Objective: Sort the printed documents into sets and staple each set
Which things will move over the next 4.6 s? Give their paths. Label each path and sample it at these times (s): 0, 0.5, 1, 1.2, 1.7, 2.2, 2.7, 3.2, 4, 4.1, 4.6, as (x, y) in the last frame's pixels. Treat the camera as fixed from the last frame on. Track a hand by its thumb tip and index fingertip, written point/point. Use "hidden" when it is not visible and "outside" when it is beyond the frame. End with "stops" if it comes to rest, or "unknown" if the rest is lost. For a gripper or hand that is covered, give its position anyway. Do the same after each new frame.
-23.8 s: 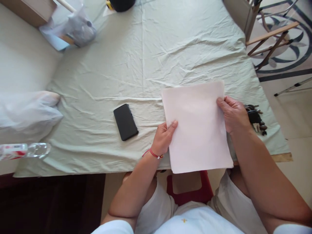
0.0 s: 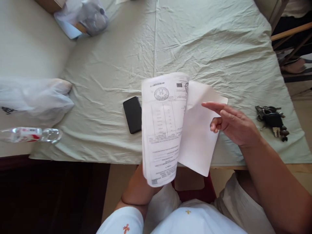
stack of white printed documents: hidden (181, 128) (191, 137) (195, 136) (207, 132) (212, 142) (213, 149) (217, 146) (220, 149) stops
right hand: (220, 112)/(208, 105) (229, 96)/(221, 98) (232, 93)/(219, 100) (250, 86)/(227, 94) (236, 99)/(234, 93) (219, 122)/(218, 121) (224, 106)/(225, 104) (229, 101)/(228, 106) (228, 107)/(226, 109) stops

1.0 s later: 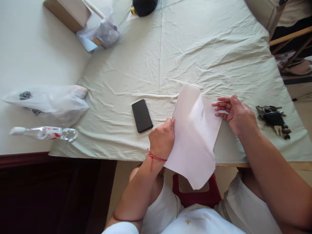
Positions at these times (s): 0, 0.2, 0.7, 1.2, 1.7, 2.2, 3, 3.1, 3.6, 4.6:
stack of white printed documents: (194, 135) (197, 133) (208, 129) (213, 139) (215, 145) (218, 143) (221, 144) (221, 145) (222, 145) (224, 151)
right hand: (230, 93)/(219, 101) (245, 87)/(226, 94) (233, 98)/(233, 94) (220, 120)/(219, 120) (223, 106)/(225, 104) (228, 100)/(228, 106) (226, 105)/(225, 108) (225, 105)/(224, 108) (226, 106)/(224, 109) (231, 113)/(226, 115)

